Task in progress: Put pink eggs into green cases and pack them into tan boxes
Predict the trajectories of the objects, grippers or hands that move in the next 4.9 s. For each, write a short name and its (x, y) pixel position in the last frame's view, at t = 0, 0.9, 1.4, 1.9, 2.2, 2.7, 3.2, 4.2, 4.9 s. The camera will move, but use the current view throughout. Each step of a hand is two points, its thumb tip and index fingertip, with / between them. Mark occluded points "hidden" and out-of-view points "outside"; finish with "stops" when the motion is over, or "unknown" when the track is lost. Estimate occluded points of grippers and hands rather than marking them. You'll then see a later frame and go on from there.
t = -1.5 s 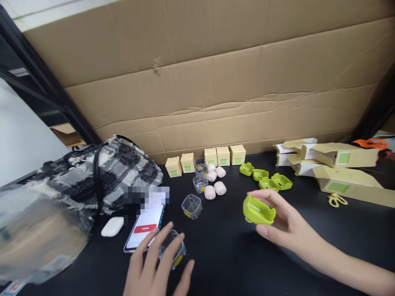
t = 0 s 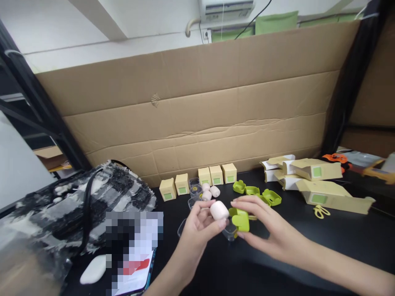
green case lid: (241, 220) (243, 237) (253, 254) (251, 264) (225, 232) (232, 242) (235, 246) (238, 223) (234, 226)
clear plastic case base: (230, 231) (230, 231) (230, 231) (230, 231) (230, 231) (230, 231) (230, 231) (234, 238) (233, 241)
pink egg: (219, 211) (234, 236) (244, 252) (243, 260) (228, 247) (237, 262) (236, 259) hidden hidden
left hand: (223, 218)/(214, 207) (235, 234)/(235, 230) (248, 257)/(234, 234) (246, 246)/(255, 256) (248, 254)/(234, 234) (253, 272)/(242, 244) (242, 246)/(242, 246) (242, 247)/(230, 228) (242, 249)/(228, 225)
right hand: (245, 229)/(234, 208) (253, 252)/(238, 238) (260, 264)/(236, 236) (240, 268)/(242, 253) (249, 266)/(236, 248) (255, 262)/(246, 265) (251, 263)/(239, 252) (245, 236)/(238, 213) (240, 239)/(231, 218)

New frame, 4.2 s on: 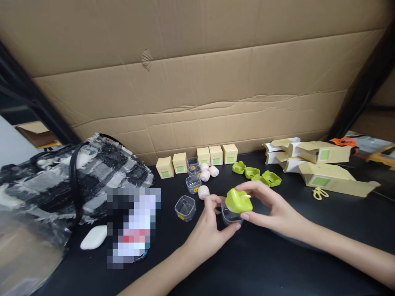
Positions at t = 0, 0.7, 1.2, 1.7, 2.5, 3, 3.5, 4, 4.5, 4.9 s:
green case lid: (239, 201) (234, 204) (232, 204) (234, 189) stops
clear plastic case base: (231, 215) (230, 218) (230, 214) (231, 199) (231, 199) hidden hidden hidden hidden hidden
tan cardboard box: (325, 152) (325, 152) (325, 152) (322, 151) (267, 214) (239, 207) (235, 195) (249, 225) (235, 235) (230, 195)
left hand: (237, 222)/(227, 205) (238, 224)/(225, 202) (232, 224)/(223, 199) (229, 225)/(223, 200) (245, 244)/(229, 206) (217, 199)/(230, 197) (228, 239)/(232, 208) (244, 242)/(236, 202) (216, 200)/(244, 210) (219, 215)/(235, 203)
right hand: (242, 214)/(237, 191) (237, 216)/(229, 196) (234, 216)/(226, 202) (297, 145)/(302, 145) unknown

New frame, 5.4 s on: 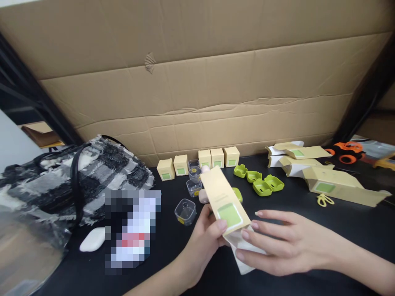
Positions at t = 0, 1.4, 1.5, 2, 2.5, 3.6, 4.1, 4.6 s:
green case lid: (238, 195) (238, 195) (238, 195) (238, 195) (236, 196) (250, 230) (248, 233) hidden
clear plastic case base: hidden hidden hidden hidden (235, 204) (248, 243) hidden hidden
tan cardboard box: (228, 214) (230, 212) (232, 213) (236, 223) (263, 251) (253, 247) (253, 245) (252, 235)
left hand: (228, 218)/(227, 204) (228, 216)/(228, 218) (230, 218)/(229, 219) (245, 242)/(235, 212) (255, 290)/(237, 230) (248, 261)/(230, 222) (245, 260)/(236, 223) (244, 261)/(243, 230)
right hand: (254, 253)/(236, 258) (254, 232)/(244, 229) (255, 231)/(245, 228) (262, 246)/(258, 241) (236, 206)/(233, 190) (260, 246)/(242, 226) (258, 243)/(243, 224) (259, 219)/(245, 211)

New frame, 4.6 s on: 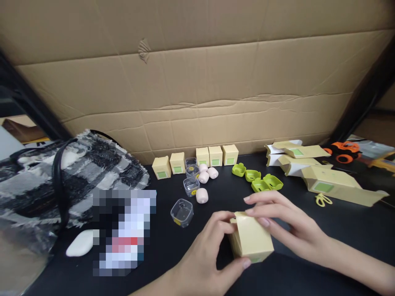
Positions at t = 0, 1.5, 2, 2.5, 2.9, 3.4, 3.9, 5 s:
tan cardboard box: (252, 238) (249, 152) (244, 154) stops
tan cardboard box: (302, 151) (302, 151) (292, 146) (283, 146) (285, 148) (243, 204) (246, 212) (237, 195)
green case lid: (273, 183) (273, 183) (273, 183) (273, 183) (273, 183) (273, 182) (273, 182) (247, 234)
left hand: (244, 267)/(243, 234) (239, 253)/(239, 227) (239, 256)/(238, 223) (241, 260)/(242, 230) (240, 260)/(241, 230) (230, 245)/(237, 221) (239, 238)/(239, 215) (242, 218)/(257, 223)
right hand: (260, 222)/(246, 215) (245, 149)/(244, 145) (284, 137)/(282, 136) (287, 145)/(287, 143) (289, 142)/(288, 140) (239, 196)/(240, 190) (277, 180)/(262, 172) (323, 194)/(319, 198)

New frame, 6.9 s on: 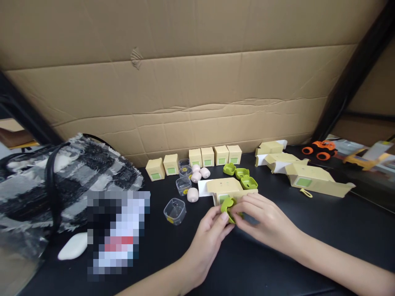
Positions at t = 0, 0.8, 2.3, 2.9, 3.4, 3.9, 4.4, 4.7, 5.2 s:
green case lid: (229, 210) (235, 214) (233, 225) (233, 228) (225, 230) (224, 232) (231, 235) (231, 240) (232, 235)
pink egg: (206, 173) (206, 173) (206, 173) (211, 167) (227, 219) (230, 227) (232, 229) (235, 234) (231, 228)
left hand: (230, 212)/(233, 207) (235, 215)/(237, 215) (234, 224)/(240, 220) (221, 218)/(236, 215) (219, 220)/(232, 212) (219, 219)/(238, 214) (224, 226)/(232, 226) (225, 228)/(230, 227) (224, 225)/(229, 228)
right hand: (236, 211)/(233, 217) (237, 211)/(237, 219) (231, 196)/(217, 187) (206, 168)/(208, 166) (231, 231)/(219, 217) (233, 234)/(218, 221) (230, 234)/(218, 224) (235, 238)/(225, 232) (230, 236)/(221, 227)

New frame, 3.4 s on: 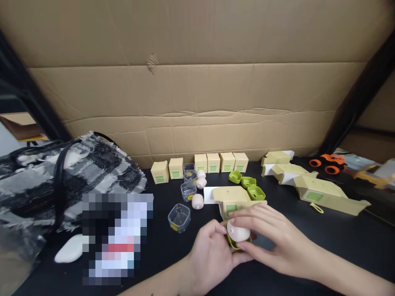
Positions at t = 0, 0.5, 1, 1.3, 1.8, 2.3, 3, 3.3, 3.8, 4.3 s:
green case lid: (235, 243) (234, 245) (242, 249) (241, 254) (243, 249) (235, 227) (245, 229) (250, 206) (248, 214) (238, 239)
yellow loop strap: hidden hidden hidden hidden hidden hidden (242, 216) (254, 197) (252, 201) hidden
pink egg: (238, 230) (240, 240) (243, 242) (246, 248) (241, 241) (239, 236) (245, 243) (249, 219) (246, 226) hidden
clear plastic case base: (179, 218) (179, 218) (179, 218) (179, 218) (179, 218) (179, 218) (179, 218) (179, 218) (205, 238) (227, 249)
left hand: (229, 231)/(243, 223) (229, 230)/(249, 226) (234, 238)/(243, 238) (236, 241)/(240, 240) (234, 237)/(239, 241) (243, 240)/(243, 222) (249, 248)/(233, 218) (230, 237)/(226, 207) (204, 250)/(211, 236) (233, 268)/(229, 210)
right hand: (243, 244)/(230, 227) (245, 248)/(229, 232) (241, 248)/(228, 235) (245, 253)/(235, 245) (239, 250)/(230, 239) (248, 242)/(236, 205) (248, 242)/(236, 218) (249, 214)/(245, 201) (249, 230)/(244, 206) (239, 261)/(236, 238)

